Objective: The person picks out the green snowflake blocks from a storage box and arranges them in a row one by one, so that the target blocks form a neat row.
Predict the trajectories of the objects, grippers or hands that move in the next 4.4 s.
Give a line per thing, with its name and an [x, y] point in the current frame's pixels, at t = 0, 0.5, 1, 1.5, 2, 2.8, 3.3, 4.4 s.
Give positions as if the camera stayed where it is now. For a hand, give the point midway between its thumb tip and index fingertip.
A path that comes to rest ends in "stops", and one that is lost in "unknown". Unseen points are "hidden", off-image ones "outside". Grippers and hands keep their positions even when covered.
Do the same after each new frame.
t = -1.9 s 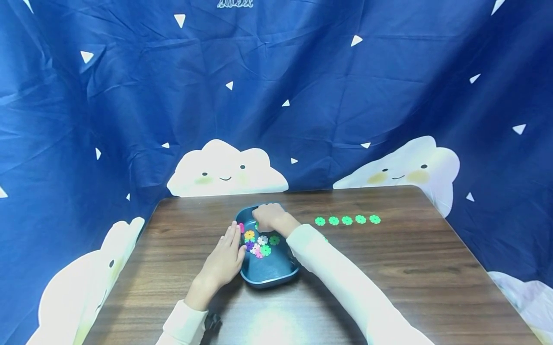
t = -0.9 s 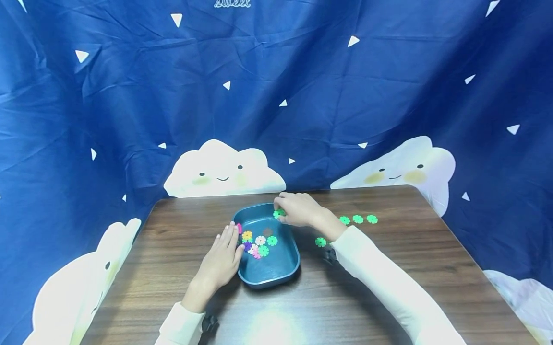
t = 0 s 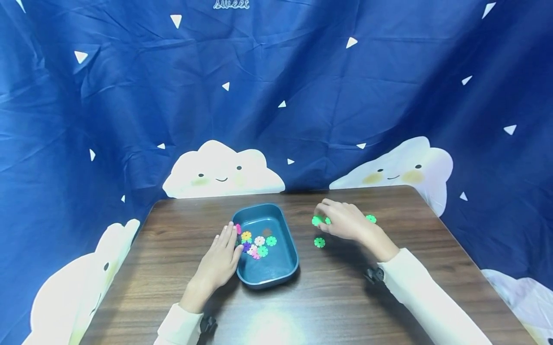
green snowflake block: [317, 221] [335, 230] [335, 240] stops
right hand: [324, 220] [341, 232] [340, 241] [339, 242] [339, 242] [301, 224] [258, 226] [249, 237]

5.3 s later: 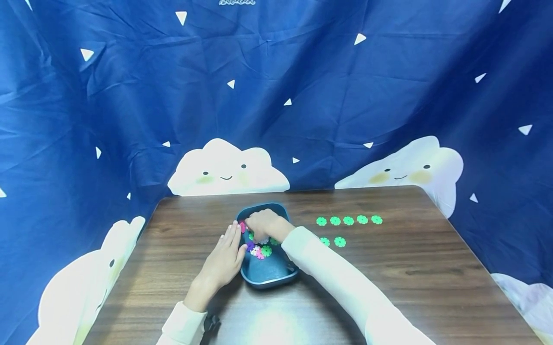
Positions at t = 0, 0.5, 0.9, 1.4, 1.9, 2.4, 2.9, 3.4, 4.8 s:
green snowflake block: [251, 236] [250, 232] [252, 227] [264, 223] [290, 214] [318, 215] [344, 224] [357, 233] [355, 240]
right hand: [257, 234] [255, 233] [257, 229] [269, 225] [296, 216] [324, 215] [350, 224] [362, 235] [360, 239]

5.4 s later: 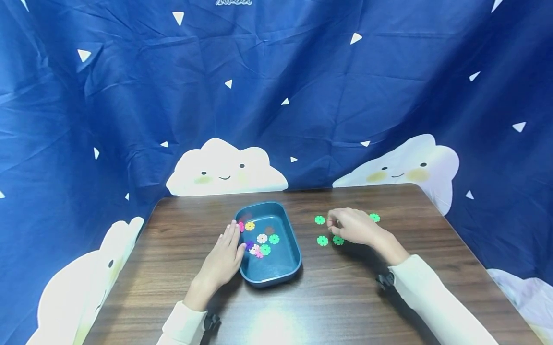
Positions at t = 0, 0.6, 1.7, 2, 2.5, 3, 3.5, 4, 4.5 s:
green snowflake block: [265, 249] [265, 249] hidden hidden [253, 234] [260, 224] [286, 216] [319, 218] [349, 224]
right hand: [335, 228] [268, 231] [266, 246] [262, 241] [257, 235] [263, 227] [290, 218] [324, 218] [352, 224]

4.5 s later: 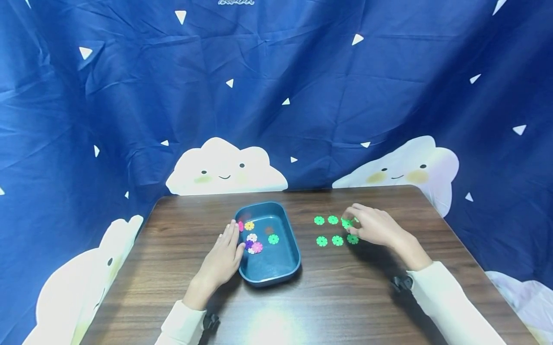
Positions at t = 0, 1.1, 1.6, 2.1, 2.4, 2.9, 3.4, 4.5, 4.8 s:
green snowflake block: [348, 224] [367, 238] stops
right hand: [352, 225] [372, 238] [370, 237] [343, 228] [315, 221] [280, 227] [273, 232] [271, 238] [271, 237]

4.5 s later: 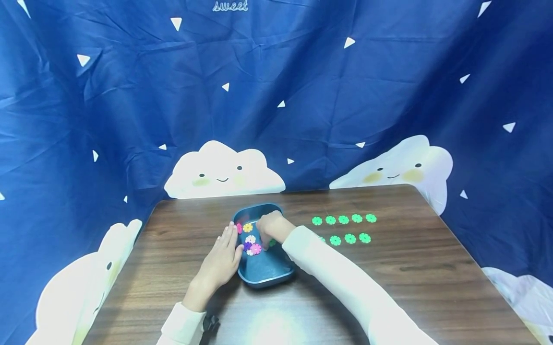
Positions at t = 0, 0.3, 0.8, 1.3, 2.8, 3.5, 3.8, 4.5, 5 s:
green snowflake block: [271, 242] [270, 243] hidden hidden [320, 213] [359, 218] [373, 221] [380, 235] [378, 236]
right hand: [269, 238] [269, 238] [268, 237] [262, 231] [325, 215] [363, 218] [377, 222] [384, 235] [383, 236]

